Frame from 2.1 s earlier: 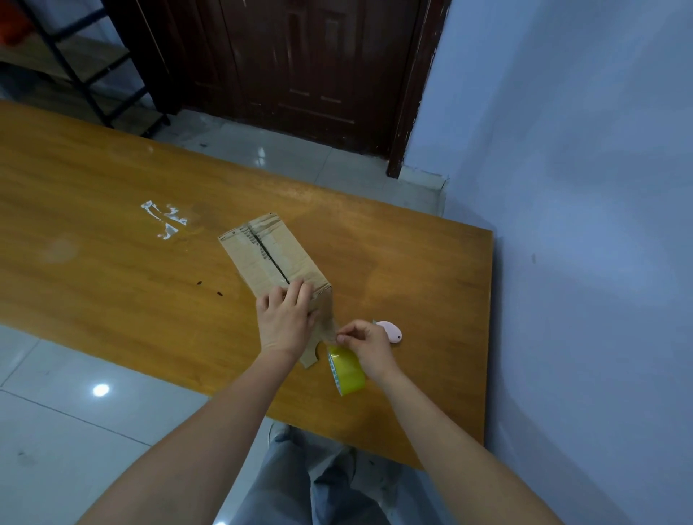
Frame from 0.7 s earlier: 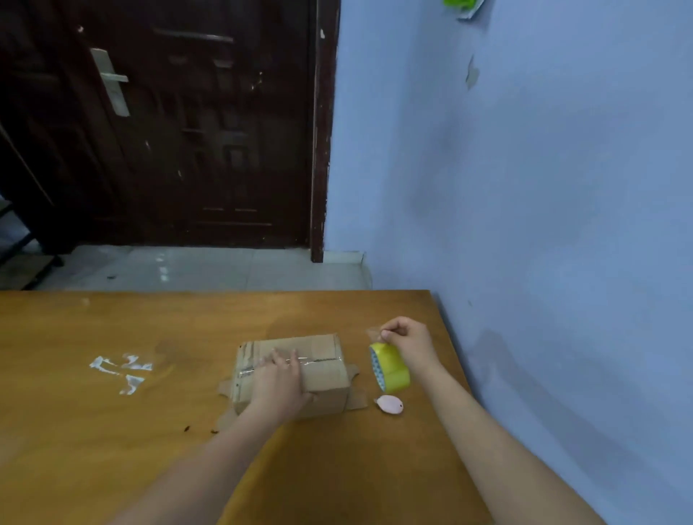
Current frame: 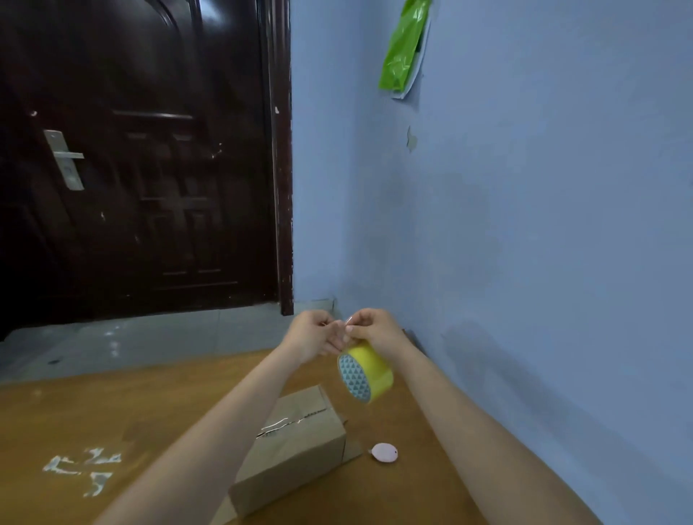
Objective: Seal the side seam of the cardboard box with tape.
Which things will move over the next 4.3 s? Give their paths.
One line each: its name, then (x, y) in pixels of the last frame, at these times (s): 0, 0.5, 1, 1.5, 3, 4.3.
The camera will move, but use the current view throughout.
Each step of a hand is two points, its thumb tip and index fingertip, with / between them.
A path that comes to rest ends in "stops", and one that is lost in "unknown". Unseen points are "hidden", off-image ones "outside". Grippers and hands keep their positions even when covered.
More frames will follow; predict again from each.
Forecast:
yellow tape roll: (365, 373) (364, 341) (351, 335) (362, 390) (361, 434) (358, 449)
left hand: (339, 323)/(336, 336) (329, 300)/(332, 312) (317, 325)/(326, 331) (309, 329)/(314, 339) (316, 358)/(313, 373) (313, 369)/(313, 385)
right hand: (347, 333)/(349, 331) (358, 302)/(357, 308) (346, 323)/(340, 324) (350, 364)/(354, 380) (349, 414)/(353, 426) (349, 433)/(346, 440)

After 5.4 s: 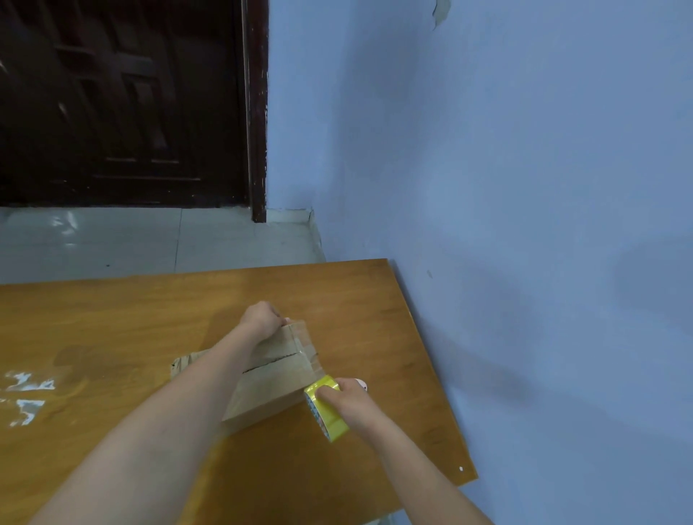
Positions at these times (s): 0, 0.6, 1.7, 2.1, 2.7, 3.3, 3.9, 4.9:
cardboard box: (254, 376) (256, 377) (215, 382) (215, 383) (215, 385) (213, 384) (214, 379) (216, 377)
yellow tape roll: (327, 408) (327, 409) (295, 411) (288, 418) (290, 424) (292, 439) (292, 429) (295, 430)
small pink oval cutter: (362, 385) (362, 385) (362, 385) (362, 385) (362, 385) (362, 385) (362, 385) (308, 401)
left hand: (288, 319)/(279, 326) (265, 326)/(262, 333) (266, 397)/(271, 363) (270, 390)/(270, 355) (288, 391)/(267, 357) (291, 409)/(269, 361) stops
right hand: (318, 392)/(319, 402) (318, 392)/(323, 402) (282, 398)/(277, 401) (276, 398)/(271, 399) (284, 424)/(274, 426) (283, 419)/(276, 435) (328, 385)/(341, 372) (291, 410)/(303, 398)

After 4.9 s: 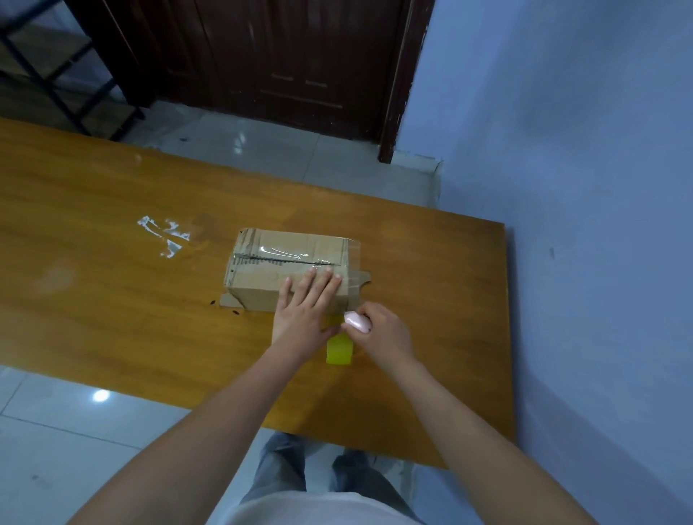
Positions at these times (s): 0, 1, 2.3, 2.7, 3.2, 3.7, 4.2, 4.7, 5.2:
cardboard box: (289, 270) (288, 269) (285, 269) (287, 270) (286, 268) (275, 265) stops
yellow tape roll: (340, 343) (340, 340) (338, 340) (336, 341) (373, 333) (382, 315) (384, 303) (385, 338) (377, 355)
small pink oval cutter: (357, 322) (393, 327) (412, 352) stops
left hand: (341, 326)/(334, 272) (344, 327)/(334, 273) (339, 305)/(328, 289) (338, 304)/(327, 288) (331, 307)/(321, 287) (341, 262)/(339, 237) (340, 261)/(338, 245) (344, 244)/(346, 247) (356, 251)/(349, 253)
right hand: (342, 325)/(357, 320) (385, 324)/(398, 325) (346, 324)/(345, 322) (339, 328)/(338, 326) (378, 323)/(376, 320) (389, 304)/(389, 299) (393, 289)/(394, 286) (390, 311)/(389, 313) (379, 316)/(381, 325)

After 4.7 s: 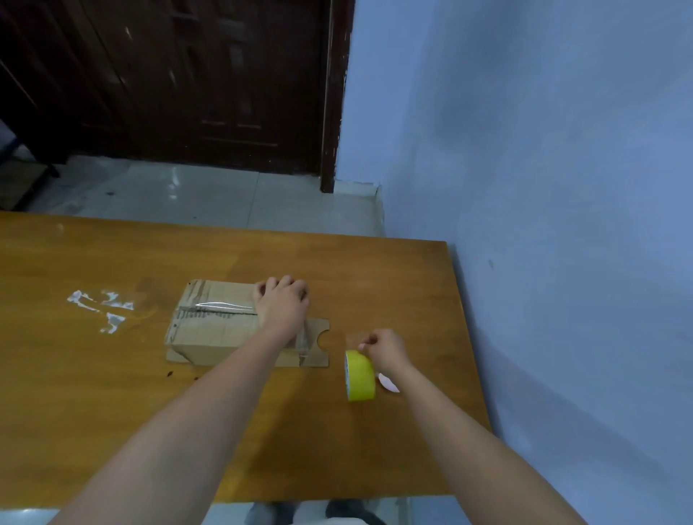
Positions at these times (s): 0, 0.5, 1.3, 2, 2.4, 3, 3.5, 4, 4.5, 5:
yellow tape roll: (360, 375) (347, 387) (343, 378) (345, 362) (346, 357) (346, 351) (345, 350) (340, 395) stops
left hand: (304, 289)/(306, 290) (317, 293)/(310, 297) (296, 278)/(305, 300) (294, 280)/(305, 301) (293, 281)/(305, 301) (295, 282)/(305, 301) (296, 279)/(307, 296) (269, 303)/(276, 297) (285, 340)/(276, 306) (287, 341)/(277, 307)
right hand: (359, 347)/(358, 349) (349, 353)/(353, 361) (358, 354)/(356, 361) (361, 330)/(356, 336) (353, 328)/(353, 325) (363, 322)/(369, 314) (367, 322)/(370, 324) (321, 306)/(316, 298) (298, 345)/(292, 322) (299, 358)/(307, 349)

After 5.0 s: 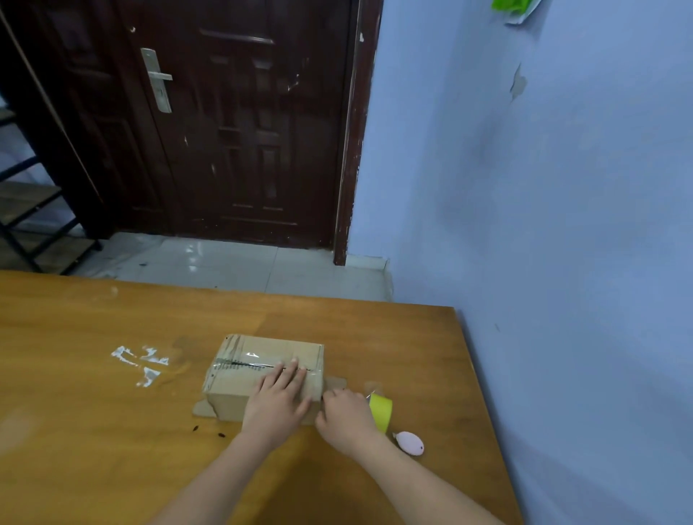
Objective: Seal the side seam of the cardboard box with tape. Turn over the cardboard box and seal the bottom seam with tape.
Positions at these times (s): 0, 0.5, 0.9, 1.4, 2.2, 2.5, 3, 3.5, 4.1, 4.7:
cardboard box: (263, 378) (263, 378) (262, 378) (263, 378) (263, 377) (263, 376) (263, 378) (264, 380) (244, 395) (249, 399)
left hand: (312, 392)/(303, 361) (311, 393)/(302, 362) (311, 392)/(303, 361) (311, 393)/(302, 361) (311, 393)/(303, 362) (310, 393)/(303, 364) (309, 394)/(303, 364) (269, 408)/(267, 415) (239, 395)/(217, 395) (254, 384)/(238, 348)
right hand: (322, 409)/(329, 402) (317, 408)/(327, 401) (328, 403)/(328, 404) (327, 397)/(327, 399) (323, 437)/(341, 415) (321, 401)/(340, 387) (332, 377)/(350, 380) (307, 365)/(313, 339) (253, 420)/(276, 408) (254, 433)/(264, 438)

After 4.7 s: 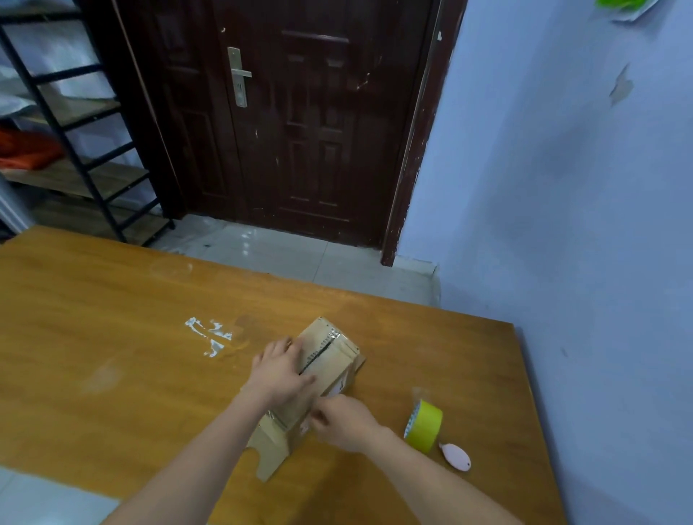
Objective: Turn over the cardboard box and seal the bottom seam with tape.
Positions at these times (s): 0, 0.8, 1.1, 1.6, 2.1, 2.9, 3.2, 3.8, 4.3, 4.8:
cardboard box: (306, 384) (277, 383) (277, 382) (277, 381) (276, 381) (292, 366) (297, 365) (308, 364) (309, 365) (313, 368)
yellow tape roll: (423, 425) (423, 425) (423, 425) (423, 425) (423, 425) (423, 425) (423, 425) (423, 425) (430, 418) (433, 389)
left hand: (311, 371)/(299, 334) (270, 406)/(300, 354) (280, 411)/(301, 357) (283, 410)/(301, 355) (286, 410)/(302, 355) (333, 403)/(331, 343) (340, 406)/(332, 343) (345, 404)/(334, 341) (344, 404)/(333, 341) (347, 365)/(332, 340)
right hand: (309, 417)/(318, 424) (326, 358)/(335, 373) (329, 361)/(328, 376) (322, 350)/(322, 358) (321, 358)/(319, 359) (366, 378)/(359, 376) (450, 371)/(443, 375) (430, 397)/(431, 407) (421, 398)/(416, 403) (419, 360)/(426, 361)

